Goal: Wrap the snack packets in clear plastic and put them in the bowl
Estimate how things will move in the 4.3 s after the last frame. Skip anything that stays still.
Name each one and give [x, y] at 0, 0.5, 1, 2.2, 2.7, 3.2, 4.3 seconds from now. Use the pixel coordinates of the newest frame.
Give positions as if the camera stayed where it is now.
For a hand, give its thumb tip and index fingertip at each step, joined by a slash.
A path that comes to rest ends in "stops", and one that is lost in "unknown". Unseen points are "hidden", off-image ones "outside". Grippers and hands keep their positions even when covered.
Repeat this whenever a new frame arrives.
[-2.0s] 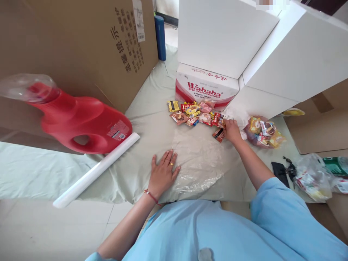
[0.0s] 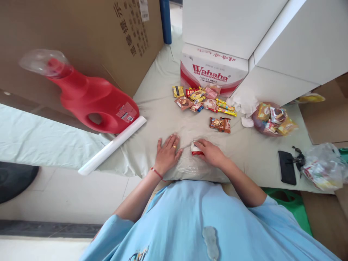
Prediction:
clear plastic sheet: [196, 155] [199, 152] [201, 145] [199, 142] [200, 143] [200, 146] [203, 148]
left hand: [181, 150]/[180, 138] [171, 166]/[179, 163] [180, 139]/[180, 138] [180, 132]/[180, 132] [185, 136]/[176, 123] [181, 134]/[181, 137] [199, 156]/[203, 146]
right hand: [200, 154]/[194, 144] [216, 176]/[209, 174] [220, 143]/[216, 143] [183, 122]/[183, 114] [195, 128]/[192, 124] [202, 134]/[197, 130] [216, 151]/[215, 151]

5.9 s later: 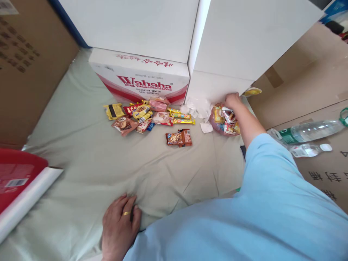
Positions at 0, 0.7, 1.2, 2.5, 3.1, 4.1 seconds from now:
clear plastic sheet: [206, 127] [206, 127] [206, 130] [160, 191] [163, 207] [133, 185]
left hand: [136, 206]/[136, 198] [136, 207]/[137, 198] [133, 210]/[136, 202] [146, 190]/[144, 192] [152, 210]/[147, 208] [118, 191]/[117, 197]

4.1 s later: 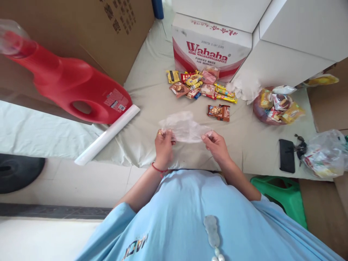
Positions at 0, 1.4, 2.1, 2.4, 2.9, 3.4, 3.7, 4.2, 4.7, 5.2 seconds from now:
reddish-brown snack packet: [179, 89] [179, 89] [179, 89] [179, 89] [179, 89] [174, 87] [186, 122] [192, 134] stops
clear plastic sheet: [185, 128] [181, 131] [189, 136] [192, 140] [194, 140] [190, 144] [190, 144] [190, 144] [190, 149] [189, 137]
left hand: [172, 131]/[170, 135] [182, 140]/[180, 141] [163, 126]/[161, 128] [173, 129]/[171, 124] [180, 139]/[181, 126] [179, 139]/[180, 126] [180, 140]/[181, 128] [180, 140]/[181, 127] [172, 155]/[179, 142] [167, 134]/[167, 138]
right hand: [201, 136]/[204, 141] [182, 136]/[185, 139] [214, 125]/[218, 128] [217, 123]/[219, 126] [221, 134]/[222, 133] [179, 90]/[175, 88] [192, 114]/[193, 119] [194, 140]/[191, 129] [204, 164]/[203, 149] [213, 137]/[211, 139]

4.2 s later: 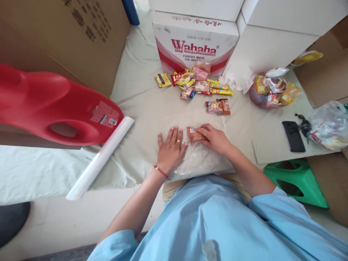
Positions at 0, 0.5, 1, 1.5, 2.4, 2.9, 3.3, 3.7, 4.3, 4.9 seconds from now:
reddish-brown snack packet: [196, 134] [196, 136] [196, 136] [196, 136] [196, 136] [193, 136] [194, 133] [195, 135] [190, 135] [271, 90]
clear plastic sheet: [197, 147] [198, 150] [195, 138] [194, 131] [198, 135] [193, 136] [203, 133] [203, 136] [191, 134] [271, 90]
left hand: [186, 143]/[183, 129] [181, 160]/[185, 145] [171, 139]/[171, 144] [165, 144]/[166, 138] [184, 129]/[180, 127] [173, 131]/[171, 132] [197, 139]/[201, 136] [195, 148]/[200, 137] [170, 157]/[170, 152] [169, 157]/[170, 152]
right hand: [200, 140]/[194, 129] [217, 162]/[213, 146] [220, 132]/[217, 135] [193, 118]/[190, 106] [194, 118]/[192, 120] [193, 144]/[185, 142] [202, 150]/[193, 144] [215, 135]/[213, 136] [188, 141]/[185, 133] [279, 81]/[276, 79]

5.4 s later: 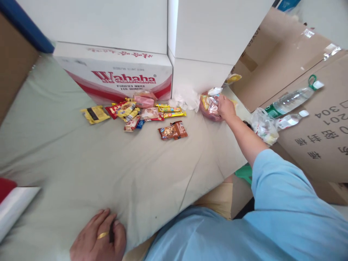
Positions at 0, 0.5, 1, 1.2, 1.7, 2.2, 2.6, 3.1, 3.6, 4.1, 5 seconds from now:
reddish-brown snack packet: [216, 107] [227, 106] [230, 104] stops
clear plastic sheet: [216, 107] [227, 106] [229, 104] [229, 104] hidden hidden hidden hidden hidden hidden hidden
clear plastic sheet: hidden hidden [203, 107] [202, 107] [180, 154] [168, 158] [168, 159] [165, 157] [167, 163] [166, 166] [167, 177]
left hand: [117, 223]/[118, 214] [118, 223]/[118, 214] [118, 221]/[118, 213] [115, 224]/[115, 219] [167, 170]/[170, 170] [167, 167]/[162, 161] [170, 170]/[165, 165] [151, 161]/[150, 161] [170, 172]/[165, 165] [168, 171]/[166, 169] [165, 181]/[169, 158]
right hand: [217, 101]/[216, 99] [221, 116]/[217, 113] [204, 109]/[204, 107] [202, 107]/[201, 107] [183, 155]/[183, 152] [171, 160]/[174, 159] [167, 168]/[171, 164] [183, 162]/[186, 162] [168, 165]/[171, 167] [170, 167]/[172, 166] [175, 177]/[177, 173]

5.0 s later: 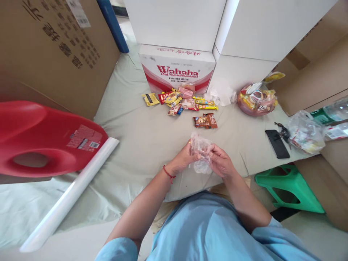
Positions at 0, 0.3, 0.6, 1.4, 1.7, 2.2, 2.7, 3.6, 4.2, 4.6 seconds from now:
clear plastic sheet: [201, 153] [200, 146] [205, 144] [205, 149] [216, 153] [219, 159] [215, 168] [205, 167] [196, 157] [196, 157]
left hand: [201, 154]/[202, 140] [193, 144]/[188, 141] [189, 144]/[183, 141] [217, 148]/[213, 156] [220, 160]/[218, 168] [185, 170]/[186, 177] [181, 177]/[188, 179] [163, 146]/[169, 153] [160, 150]/[147, 143] [170, 156]/[169, 150]
right hand: [210, 152]/[209, 153] [222, 146]/[222, 146] [231, 146]/[232, 145] [223, 164]/[219, 166] [226, 155]/[220, 158] [229, 152]/[225, 155] [201, 148]/[200, 150] [219, 139]/[218, 146] [223, 134]/[221, 139] [200, 166]/[192, 159]

